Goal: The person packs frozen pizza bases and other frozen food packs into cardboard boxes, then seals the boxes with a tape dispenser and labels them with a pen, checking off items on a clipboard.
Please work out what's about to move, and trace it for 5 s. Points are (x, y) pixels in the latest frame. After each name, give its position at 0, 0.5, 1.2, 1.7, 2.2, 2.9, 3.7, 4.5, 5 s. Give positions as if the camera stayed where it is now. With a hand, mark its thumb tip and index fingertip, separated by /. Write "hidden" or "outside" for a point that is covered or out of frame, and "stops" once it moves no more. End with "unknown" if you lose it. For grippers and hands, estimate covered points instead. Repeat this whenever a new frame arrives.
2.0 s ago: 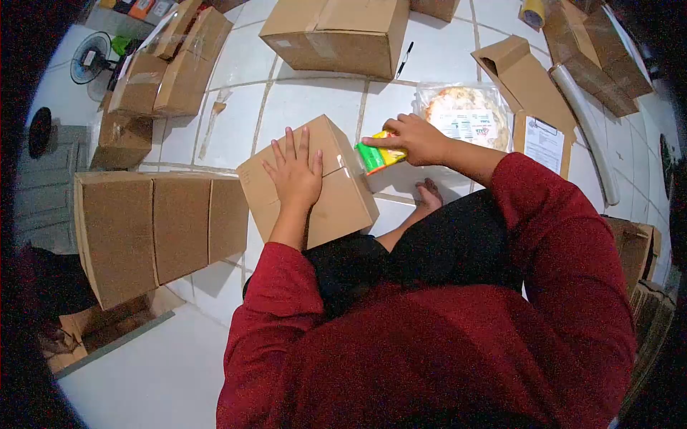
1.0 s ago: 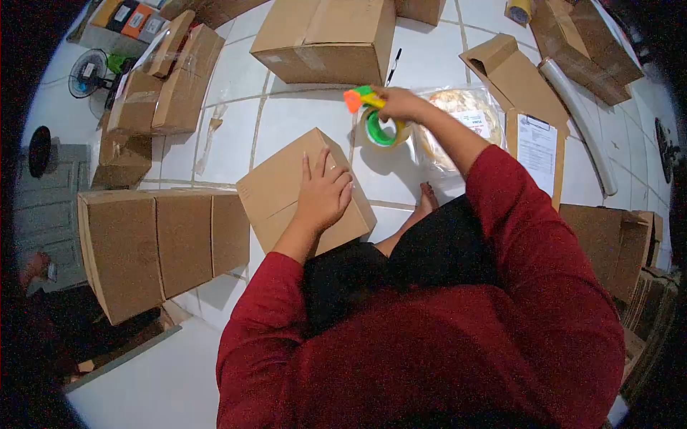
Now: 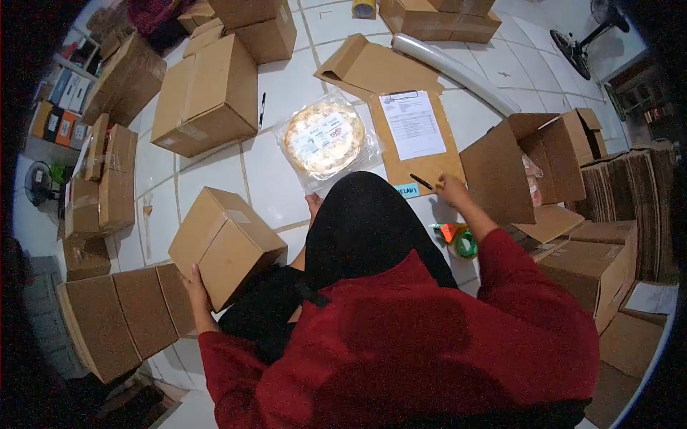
small taped cardboard box: (225, 247) (225, 232) (225, 233) (188, 277) stops
black pen: (425, 183) (453, 137) (464, 88) (312, 57) (337, 257) (244, 252) (293, 234) (297, 251) (302, 248)
brown clipboard with checklist: (418, 139) (419, 135) (428, 121) (256, 121) (181, 261) (226, 256) (243, 252) (240, 258) (238, 258)
left hand: (193, 265)/(180, 269) (206, 252)/(191, 253) (208, 266)/(199, 271) (187, 265)/(186, 248) (173, 314)/(171, 294) (210, 299)/(210, 280) (223, 289)/(225, 273) (223, 301)/(222, 281) (224, 303)/(222, 285)
right hand: (437, 191)/(441, 181) (447, 151)/(451, 149) (456, 106)/(460, 107) (304, 90)/(303, 81) (300, 223)/(300, 232) (241, 231)/(227, 230) (257, 223)/(262, 217) (251, 242)/(260, 247) (255, 239)/(263, 241)

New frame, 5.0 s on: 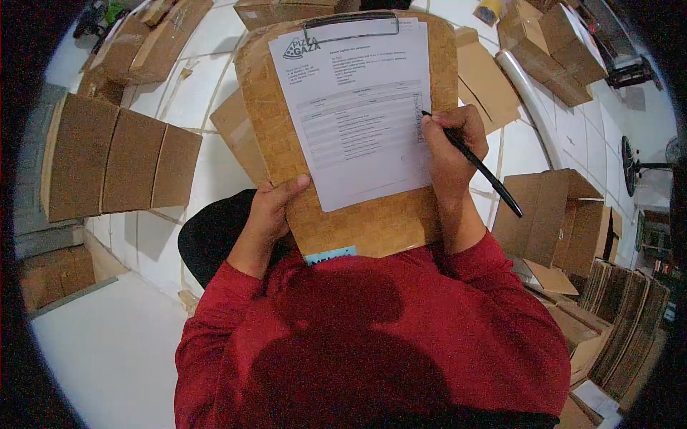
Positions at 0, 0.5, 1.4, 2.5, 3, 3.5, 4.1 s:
right hand: (429, 119)/(443, 126) (437, 121)/(446, 129) (441, 124)/(454, 135) (429, 128)/(441, 133) (425, 123)/(436, 135) (428, 128)/(441, 137) (435, 132)/(445, 138)

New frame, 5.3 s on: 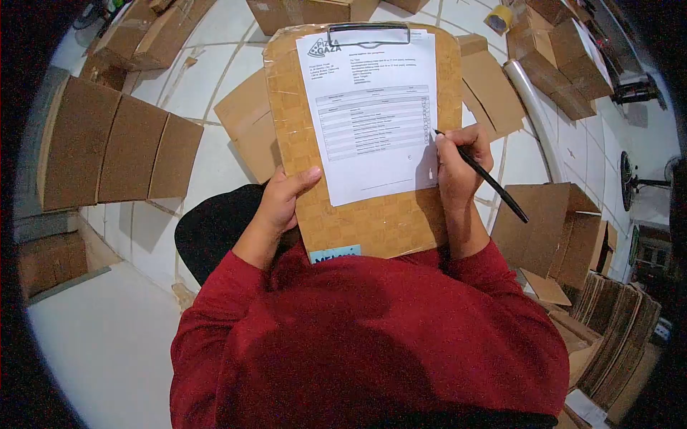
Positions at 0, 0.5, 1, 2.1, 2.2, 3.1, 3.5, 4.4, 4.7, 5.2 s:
black pen: (482, 175) (489, 176) (484, 187) (487, 182) (486, 181) (486, 180) (487, 178) (490, 178) (524, 147) (436, 93)
brown clipboard with checklist: hidden (366, 141) (368, 141) (368, 142) (369, 142) (362, 138) (362, 140) (360, 142) (325, 127) (291, 125)
wrapped pale frozen pizza: hidden hidden hidden hidden hidden hidden hidden hidden (432, 97) (410, 94)
right hand: (444, 137)/(453, 146) (450, 139)/(459, 147) (446, 149)/(456, 158) (448, 146)/(459, 155) (447, 146)/(459, 154) (444, 147)/(455, 152) (445, 144)/(455, 148) (447, 146)/(461, 148) (503, 116)/(509, 109) (429, 96)/(444, 92)

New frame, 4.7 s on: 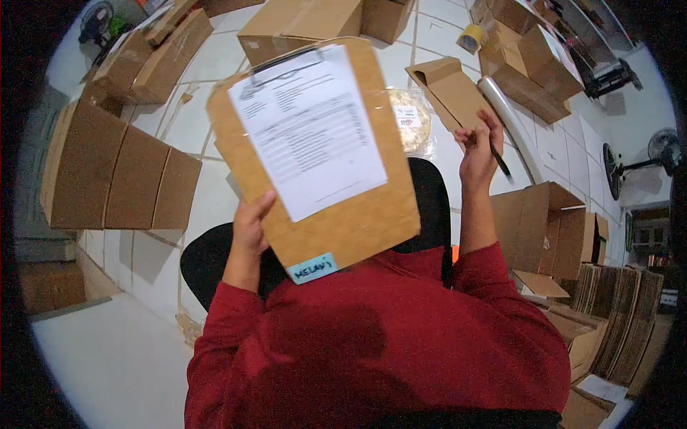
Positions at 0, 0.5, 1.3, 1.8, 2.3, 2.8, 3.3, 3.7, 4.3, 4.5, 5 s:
black pen: (495, 153) (415, 118) (460, 142) (473, 163) (404, 129) (443, 118) (494, 125) (513, 135) (406, 121) (419, 109) (435, 140)
brown clipboard with checklist: (317, 156) (287, 155) (290, 141) (296, 142) (294, 141) (291, 144) (293, 145) (292, 144) (280, 144) (281, 143) (296, 151)
wrapped pale frozen pizza: (408, 121) (391, 121) (429, 143) (456, 162) (462, 159) stops
wrapped orange frozen pizza: hidden hidden (396, 106) (396, 106) (399, 110) (400, 109) (442, 104) (475, 106) (392, 98) (403, 109) (403, 109)
left hand: (271, 194)/(274, 173) (241, 197)/(244, 178) (241, 184)/(246, 165) (245, 186)/(248, 165) (243, 186)/(243, 164) (244, 186)/(248, 166) (245, 186)/(250, 168) (243, 188)/(246, 169) (229, 192)/(227, 172) (236, 189)/(237, 168) (246, 197)/(251, 174)
right hand: (473, 129)/(477, 121) (409, 121)/(423, 116) (454, 148)/(461, 148) (473, 171)/(485, 174) (403, 133)/(423, 130) (417, 127)/(418, 126) (469, 125)/(475, 121) (492, 131)/(499, 127) (407, 124)/(423, 118) (417, 116)/(429, 109) (385, 131)/(400, 120)

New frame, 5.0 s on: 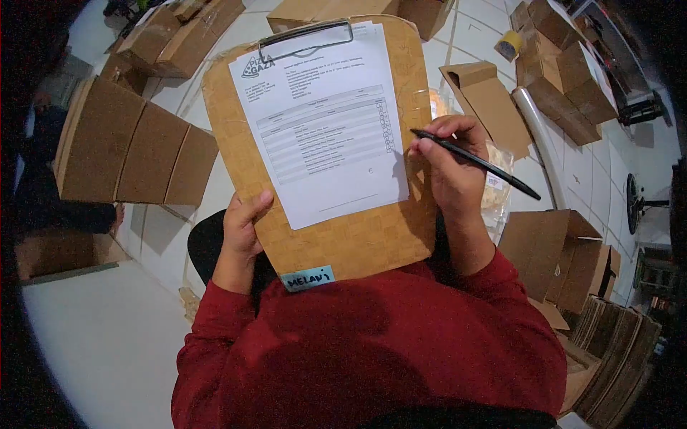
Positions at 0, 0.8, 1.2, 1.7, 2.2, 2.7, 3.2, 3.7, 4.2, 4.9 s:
black pen: (476, 163) (459, 215) (525, 189) (488, 189) (480, 207) (458, 231) (466, 232) (473, 225) (513, 188) hidden
brown clipboard with checklist: (324, 148) (330, 165) (340, 163) (345, 161) (335, 167) (334, 168) (337, 169) (338, 174) (178, 199) (153, 295)
left hand: (266, 193)/(274, 167) (271, 211)/(279, 181) (274, 204)/(279, 178) (278, 202)/(283, 176) (278, 206)/(286, 180) (277, 210)/(283, 181) (280, 210)/(288, 184) (282, 210)/(289, 185) (140, 259)/(138, 240) (137, 328)/(138, 316)
right hand: (424, 144)/(442, 135) (412, 176)/(423, 185) (495, 144)/(499, 131) (484, 186)/(491, 179) (424, 182)/(439, 176) (414, 192)/(425, 200) (418, 192)/(427, 200) (428, 189)/(442, 190) (494, 196)/(497, 195) (492, 227)/(496, 227)

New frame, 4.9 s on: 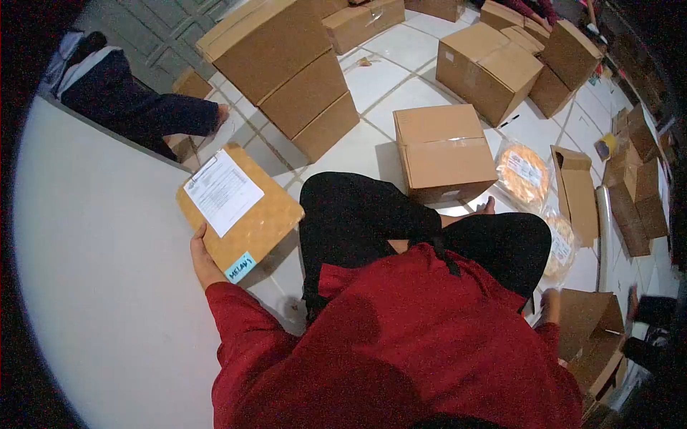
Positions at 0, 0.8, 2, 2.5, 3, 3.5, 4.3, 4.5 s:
small taped cardboard box: (442, 153) (420, 130) (399, 123) (382, 123) (374, 122) stops
brown clipboard with checklist: (238, 210) (278, 199) (299, 182) stops
wrapped orange frozen pizza: (523, 175) (523, 175) (523, 175) (523, 175) (527, 177) (525, 180) (566, 252) (566, 252)
open cardboard box with frozen food packs: (588, 332) (588, 332) (578, 350) (574, 337) (595, 332) (595, 332) (576, 337) (596, 331)
left hand: (197, 230)/(203, 222) (258, 214)/(252, 208) (435, 158)/(440, 136) (400, 163)/(406, 146) (437, 221)/(441, 205) (431, 227)/(440, 212) (436, 226)/(443, 214) (460, 223)/(468, 210)
right hand: (539, 302)/(542, 303) (454, 161)/(470, 134) (596, 371)/(594, 377) (586, 373)/(581, 377) (567, 190)/(560, 195) (546, 189)/(558, 197) (605, 362)/(605, 364) (633, 344)/(634, 345)

